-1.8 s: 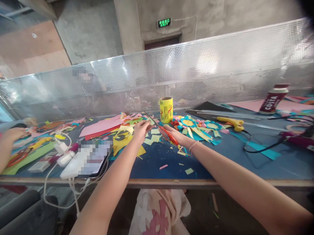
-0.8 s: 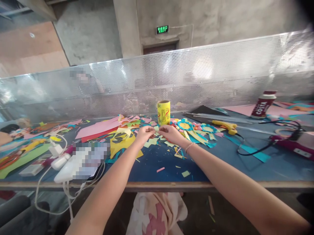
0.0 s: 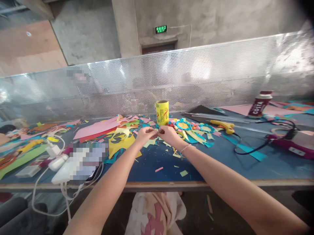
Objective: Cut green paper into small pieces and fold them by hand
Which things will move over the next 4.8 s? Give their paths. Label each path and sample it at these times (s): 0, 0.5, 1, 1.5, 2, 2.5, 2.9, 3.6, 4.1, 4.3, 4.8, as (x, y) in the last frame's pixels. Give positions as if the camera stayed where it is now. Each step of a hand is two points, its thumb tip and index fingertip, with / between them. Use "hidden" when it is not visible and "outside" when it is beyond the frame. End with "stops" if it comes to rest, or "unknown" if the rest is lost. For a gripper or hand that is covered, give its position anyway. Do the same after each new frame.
right hand: (157, 133)/(161, 135) (156, 132)/(159, 132) (158, 131)/(158, 129) (156, 130)/(157, 129) (155, 130)/(156, 128) (156, 131)/(157, 132) stops

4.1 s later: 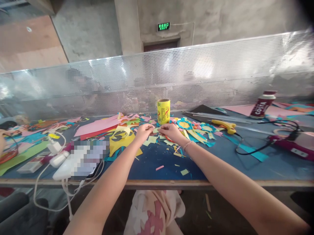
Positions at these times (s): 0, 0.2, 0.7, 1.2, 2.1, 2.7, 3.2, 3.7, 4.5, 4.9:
left hand: (155, 127)/(155, 128) (158, 129)/(155, 129) (158, 131)/(155, 131) (156, 128)/(155, 129) (155, 131)/(154, 127) (153, 129)/(153, 127) (154, 128)/(153, 126) (156, 127)/(152, 125) (156, 128)/(154, 126) (150, 130)/(157, 122)
right hand: (157, 130)/(159, 133) (156, 130)/(159, 132) (157, 129)/(158, 132) (156, 130)/(154, 131) (159, 130)/(159, 129) (161, 129)/(155, 129) (161, 129)/(155, 131) (158, 126)/(157, 126) (158, 128)/(158, 129) (160, 128)/(159, 129)

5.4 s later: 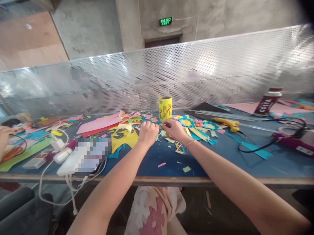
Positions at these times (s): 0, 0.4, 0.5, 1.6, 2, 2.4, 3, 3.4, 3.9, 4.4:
left hand: (155, 129)/(158, 132) (153, 132)/(155, 134) (153, 132)/(155, 134) (159, 124)/(158, 126) (158, 125)/(157, 126) (159, 126)/(158, 128) (158, 126)/(157, 129) (157, 124)/(155, 127) (159, 129)/(157, 126) (158, 128)/(158, 126)

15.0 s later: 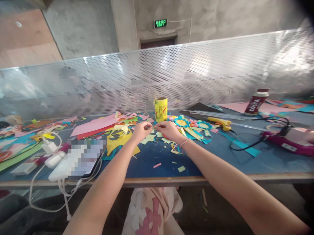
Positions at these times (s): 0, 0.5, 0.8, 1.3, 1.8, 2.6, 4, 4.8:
left hand: (152, 129)/(152, 129) (148, 128)/(148, 129) (152, 128)/(151, 126) (153, 123)/(151, 124) (153, 123)/(150, 124) (152, 124)/(147, 120) (153, 125)/(149, 122) (154, 127)/(151, 121)

